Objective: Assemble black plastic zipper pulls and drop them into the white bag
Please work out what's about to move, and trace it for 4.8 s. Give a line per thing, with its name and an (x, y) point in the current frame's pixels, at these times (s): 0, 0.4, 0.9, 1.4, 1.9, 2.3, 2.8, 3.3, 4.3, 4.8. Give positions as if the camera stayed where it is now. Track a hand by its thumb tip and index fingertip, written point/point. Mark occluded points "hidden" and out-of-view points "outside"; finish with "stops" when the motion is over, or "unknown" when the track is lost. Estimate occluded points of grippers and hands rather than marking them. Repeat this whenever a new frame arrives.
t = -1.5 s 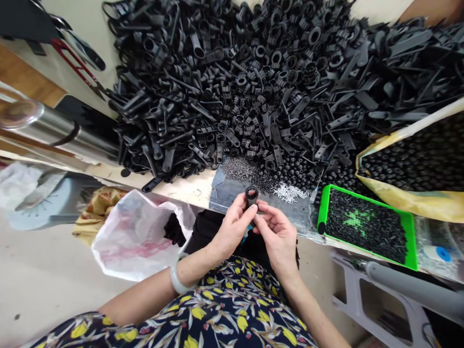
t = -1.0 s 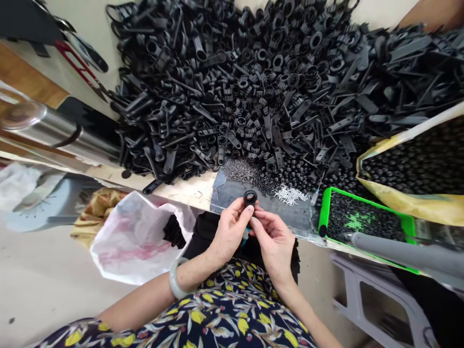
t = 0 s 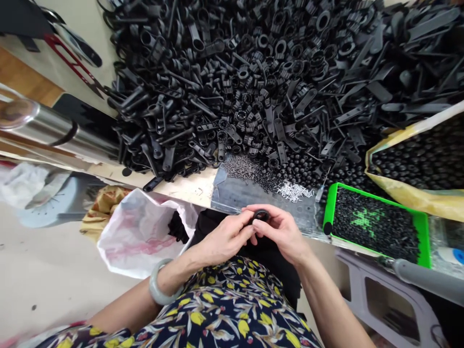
black plastic zipper pull: (260, 217) (255, 219) (250, 216) (228, 199) (251, 200) (275, 206) (273, 202) (260, 207) (262, 205) (265, 207)
left hand: (259, 226)/(260, 234) (255, 229)/(262, 227) (247, 225)/(254, 211) (233, 200)/(231, 191) (232, 194)/(233, 186) (302, 176)/(296, 176) (280, 190)/(284, 186) (270, 209)/(272, 205) stops
right hand: (254, 222)/(248, 210) (249, 221)/(245, 204) (244, 223)/(241, 220) (264, 214)/(255, 196) (260, 208)/(259, 201) (283, 216)/(276, 211) (308, 209)/(302, 199) (301, 200)/(299, 204) (296, 207)/(290, 207) (280, 206)/(277, 206)

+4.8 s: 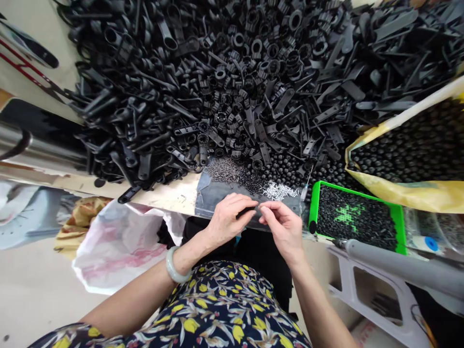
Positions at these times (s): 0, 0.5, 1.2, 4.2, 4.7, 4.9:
gray electric screwdriver: (406, 263) (406, 263) hidden hidden (373, 282) (373, 282)
left hand: (254, 210)/(258, 206) (252, 208)/(257, 206) (253, 208)/(256, 206) (189, 229)/(189, 225) (174, 205)/(180, 201) (192, 161)/(193, 164)

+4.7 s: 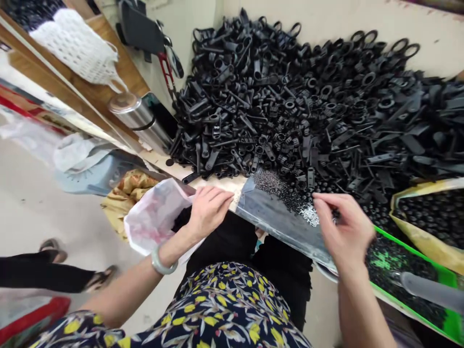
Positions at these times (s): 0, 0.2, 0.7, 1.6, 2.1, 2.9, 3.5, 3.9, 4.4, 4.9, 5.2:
black plastic zipper pull: hidden hidden hidden (256, 201) (259, 200) (265, 204) (263, 202) (252, 203) (260, 208) (263, 212) (268, 215)
left hand: (230, 199)/(234, 197) (256, 167)/(253, 170) (265, 164)/(254, 159) (258, 208)/(254, 198) (264, 207)/(258, 201) (281, 207)/(273, 214) (277, 205)/(270, 211) (268, 205)/(262, 210) (275, 213)/(269, 218) (278, 216)/(271, 223) (284, 218)/(277, 225)

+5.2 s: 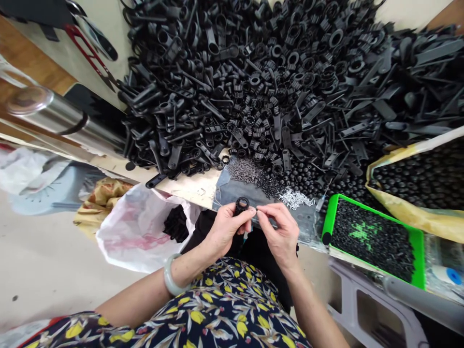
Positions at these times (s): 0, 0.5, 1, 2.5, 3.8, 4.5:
black plastic zipper pull: (241, 208) (241, 208) (244, 209) (252, 220) stops
left hand: (257, 209)/(252, 216) (257, 206)/(248, 216) (261, 209)/(254, 220) (264, 223)/(267, 220) (255, 233)/(257, 228) (251, 235)/(256, 228)
right hand: (260, 213)/(257, 210) (259, 214)/(257, 207) (260, 216)/(257, 209) (271, 216)/(268, 214) (259, 227)/(255, 222) (257, 226)/(254, 220)

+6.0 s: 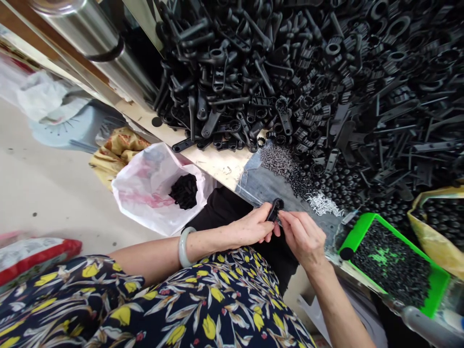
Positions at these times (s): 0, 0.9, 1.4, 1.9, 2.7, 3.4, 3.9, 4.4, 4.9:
black plastic zipper pull: (274, 212) (273, 214) (274, 214) (277, 214) (290, 201) (289, 198) (289, 203) (300, 206) (300, 206)
left hand: (273, 227)/(277, 226) (271, 229)/(275, 223) (278, 232)/(281, 219) (281, 229)/(286, 209) (301, 211)/(294, 195) (306, 213)/(300, 195) (304, 203)/(300, 189) (307, 212)/(309, 204) (307, 217)/(306, 206)
right hand: (283, 220)/(279, 213) (280, 236)/(272, 214) (292, 225)/(295, 210) (285, 218)/(299, 195) (417, 197)/(408, 189) (294, 215)/(297, 195) (294, 225)/(295, 221) (300, 230)/(299, 222) (300, 228)/(300, 218)

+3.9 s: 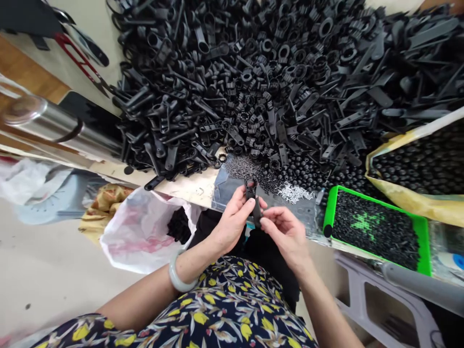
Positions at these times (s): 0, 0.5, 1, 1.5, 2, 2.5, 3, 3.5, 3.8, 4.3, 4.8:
black plastic zipper pull: (252, 201) (261, 201) (262, 201) (259, 202) (260, 213) (257, 215) (262, 221) (251, 204) (240, 201) (253, 202) (257, 203)
left hand: (259, 197)/(258, 186) (265, 204)/(269, 196) (267, 208)/(268, 199) (263, 208)/(268, 208) (262, 221)/(266, 221) (256, 226)/(263, 220) (258, 229)/(264, 229) (256, 209)/(259, 205) (247, 203)/(241, 196) (250, 206)/(252, 197) (291, 183)/(292, 184)
right hand: (263, 219)/(265, 216) (267, 222)/(268, 215) (266, 220)/(266, 211) (260, 224)/(262, 225) (257, 218)/(255, 208) (255, 221)/(254, 213) (256, 228)/(250, 211) (265, 220)/(263, 193) (260, 210)/(249, 210) (266, 208)/(264, 197) (311, 191)/(306, 192)

